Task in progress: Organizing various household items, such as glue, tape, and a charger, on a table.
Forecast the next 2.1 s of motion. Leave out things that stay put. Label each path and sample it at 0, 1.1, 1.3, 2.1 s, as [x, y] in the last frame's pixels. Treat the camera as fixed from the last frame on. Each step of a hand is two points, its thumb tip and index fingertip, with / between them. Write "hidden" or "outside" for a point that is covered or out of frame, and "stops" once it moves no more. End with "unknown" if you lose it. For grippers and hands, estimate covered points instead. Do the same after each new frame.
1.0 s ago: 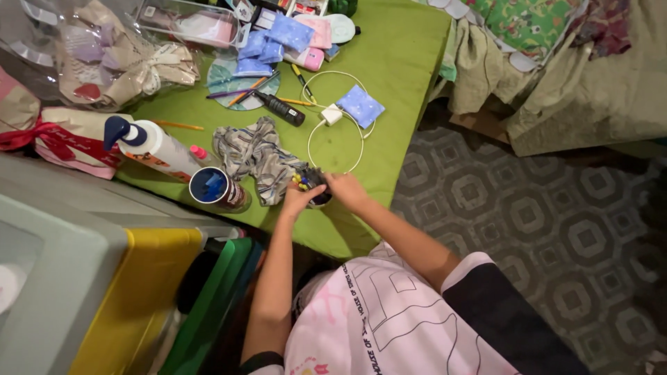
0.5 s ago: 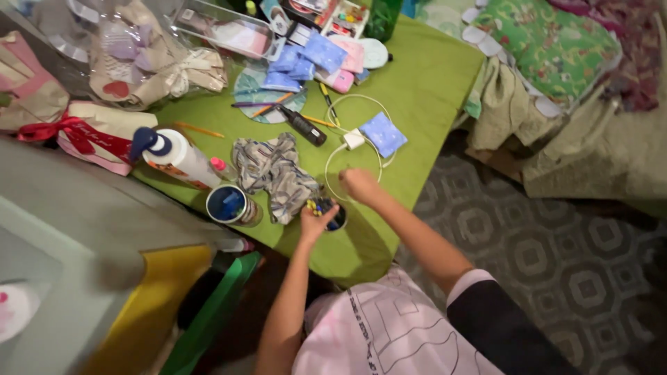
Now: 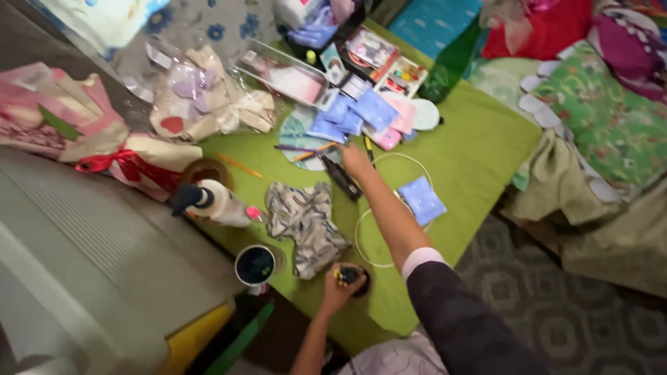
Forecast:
black pen: [324, 152] [397, 275] [402, 289] hidden
left hand: [364, 278]/[357, 271] [359, 263]/[355, 257] [360, 267]/[356, 261] [366, 274]/[358, 263]
right hand: [347, 159]/[336, 145] [399, 244]/[400, 244] [404, 258]/[406, 259] [366, 279]/[357, 255]

